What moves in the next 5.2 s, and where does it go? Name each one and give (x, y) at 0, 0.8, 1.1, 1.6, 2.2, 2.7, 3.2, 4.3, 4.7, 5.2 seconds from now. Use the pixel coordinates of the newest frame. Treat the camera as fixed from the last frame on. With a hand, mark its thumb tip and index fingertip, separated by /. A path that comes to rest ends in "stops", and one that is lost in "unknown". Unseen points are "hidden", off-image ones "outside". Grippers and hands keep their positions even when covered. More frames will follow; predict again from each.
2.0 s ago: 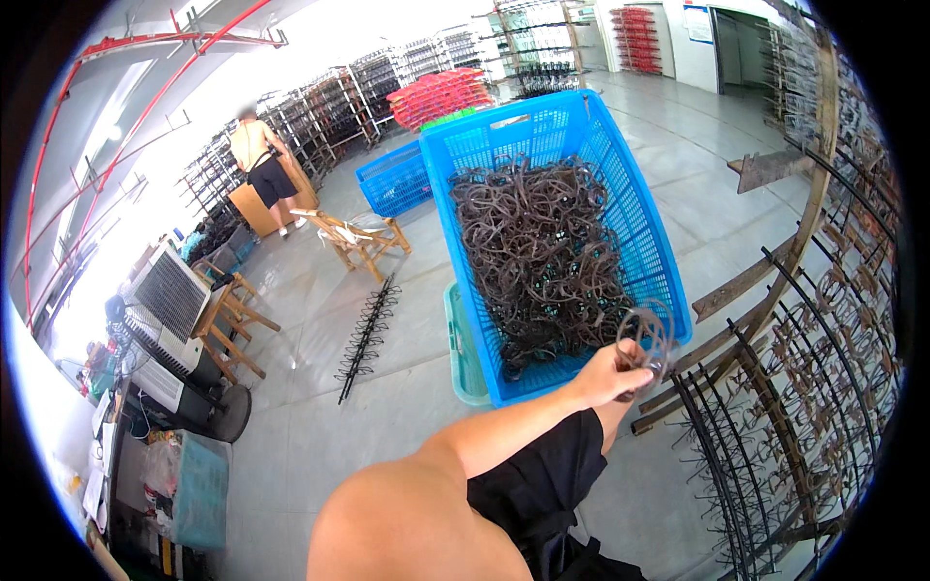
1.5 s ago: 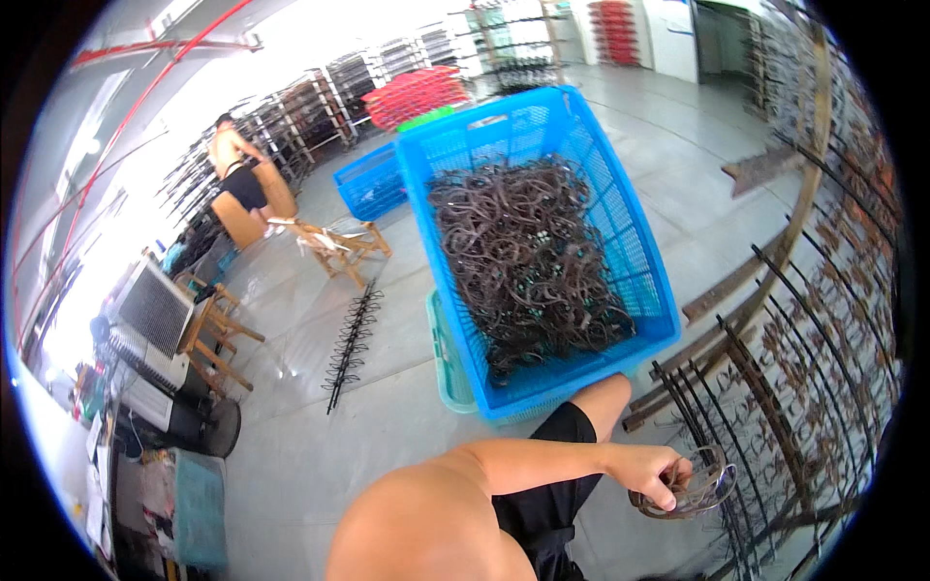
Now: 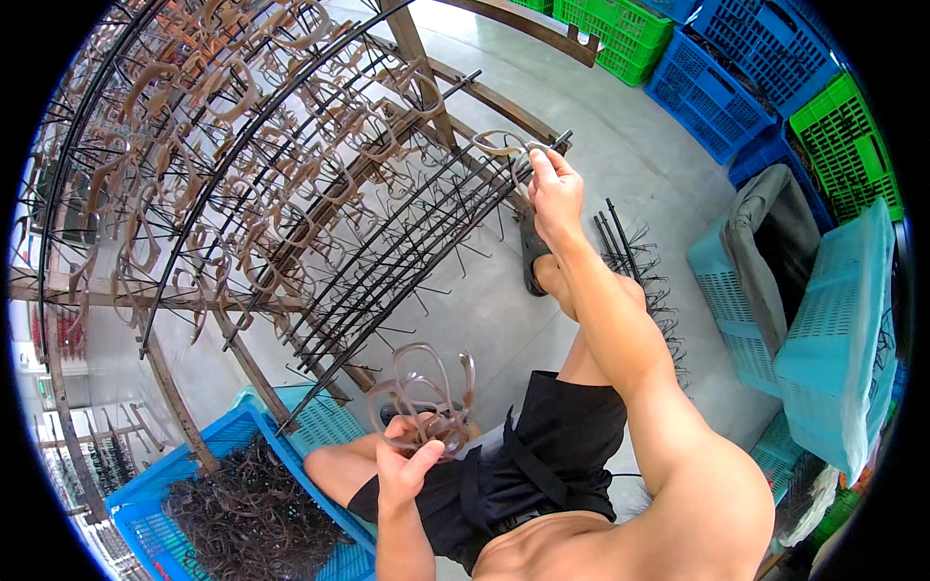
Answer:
bunch of brown eyeglass frames: (427, 402) (424, 398) (413, 404) (353, 423) (381, 425) (414, 419) (422, 419) (432, 406) (409, 406) (405, 410)
brown eyeglass frame: hidden hidden hidden hidden hidden (509, 164) hidden (462, 212) (472, 201) (466, 199)
left hand: (441, 444)/(429, 427) (414, 425)/(408, 413) (407, 429)/(394, 410) (363, 433)/(358, 424) (384, 428)/(370, 415) (407, 416)/(419, 411) (421, 410)/(430, 407) (424, 432)/(434, 419) (403, 442)/(410, 431) (397, 439)/(399, 430)
right hand: (536, 152)/(528, 152) (527, 157)/(521, 156) (538, 151)/(536, 148) (397, 429)/(391, 408) (402, 404)/(392, 396) (507, 167)/(504, 159) unknown

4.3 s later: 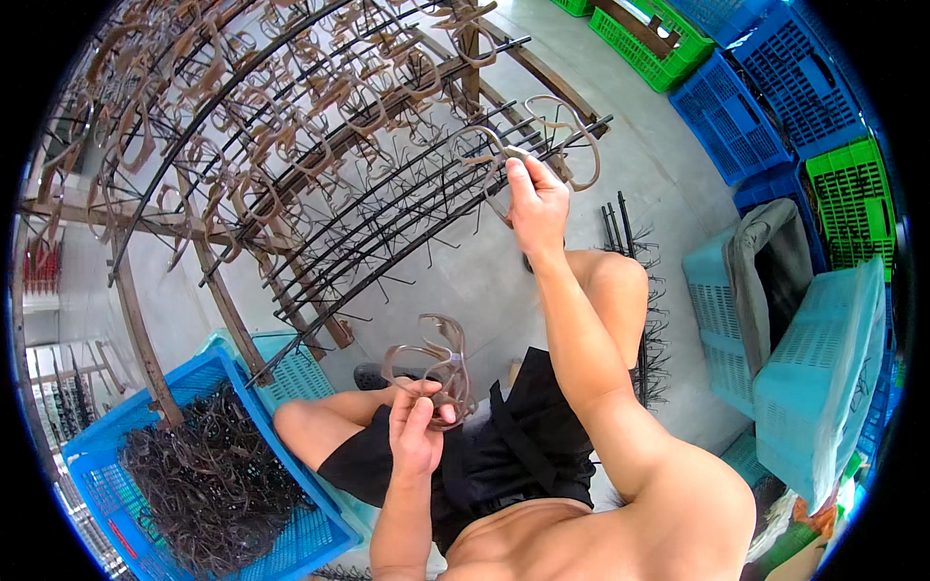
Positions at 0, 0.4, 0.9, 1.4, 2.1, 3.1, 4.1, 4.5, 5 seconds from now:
bunch of brown eyeglass frames: (433, 372) (410, 368) (405, 373) (395, 379) (393, 372) (353, 401) (334, 399) (306, 400) (351, 400)
brown eyeglass frame: hidden hidden hidden hidden (465, 191) (436, 213) stops
brown eyeglass frame: hidden hidden hidden hidden hidden hidden hidden (404, 347) (392, 241)
left hand: (422, 400)/(433, 386) (399, 409)/(407, 397) (391, 405)/(394, 395) (381, 407)/(393, 396) (389, 397)/(379, 377) (368, 426)/(356, 413) (322, 447)/(302, 422) (309, 414)/(312, 390) (343, 422)/(356, 413)
right hand: (513, 163)/(503, 156) (523, 159)/(517, 150) (520, 153)/(511, 152) (525, 162)/(526, 158) (489, 198)/(484, 193) (456, 202)/(446, 199) (417, 329)/(429, 289) (415, 322)/(410, 323) (407, 227)/(404, 232)

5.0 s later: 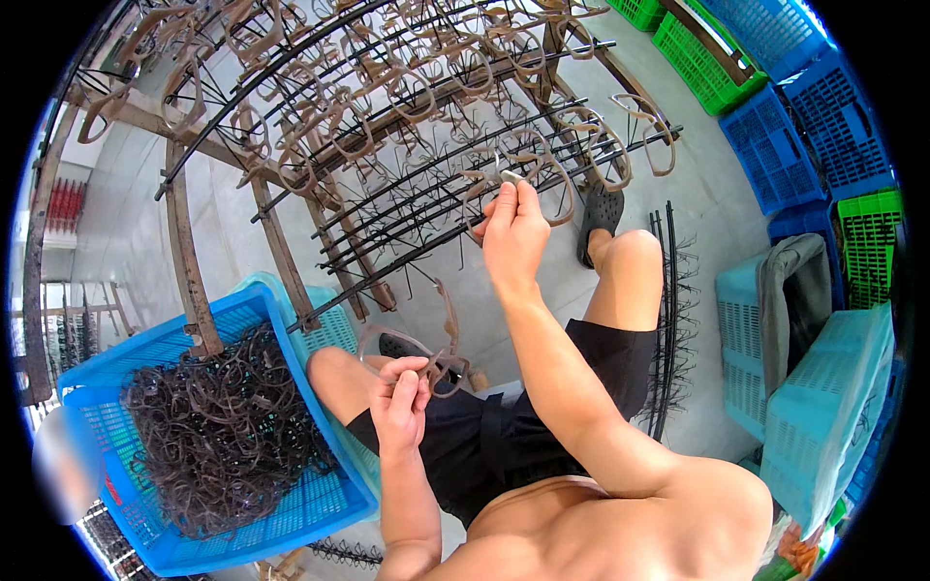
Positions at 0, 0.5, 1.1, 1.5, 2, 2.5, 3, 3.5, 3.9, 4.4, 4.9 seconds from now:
bunch of brown eyeglass frames: (418, 349) (409, 349) (397, 348) (381, 355) (378, 361) (386, 353) (385, 363) (374, 391) (370, 379) (357, 381) (359, 373)
brown eyeglass frame: (488, 196) (482, 197) (470, 206) (479, 203) (481, 195) (479, 204) stops
brown eyeglass frame: hidden hidden hidden hidden hidden hidden (394, 351) (426, 230) (421, 235) (410, 245) (422, 231)
left hand: (407, 371)/(420, 364) (401, 375)/(410, 363) (369, 373)/(384, 360) (348, 380)/(362, 365) (341, 383)/(353, 369) (366, 375)/(364, 354) (376, 386)/(374, 390) (349, 398)/(340, 379) (356, 389)/(359, 373) (336, 399)/(334, 391) (314, 397)/(318, 383)
right hand: (504, 186)/(497, 191) (502, 181)/(489, 198) (480, 190)/(476, 189) (488, 185)/(483, 192) (481, 219)/(497, 193) (410, 359)/(410, 347) (416, 368)/(413, 355) (442, 219)/(436, 225) (438, 216)/(429, 226) (417, 230)/(415, 231) (430, 246)/(439, 233)

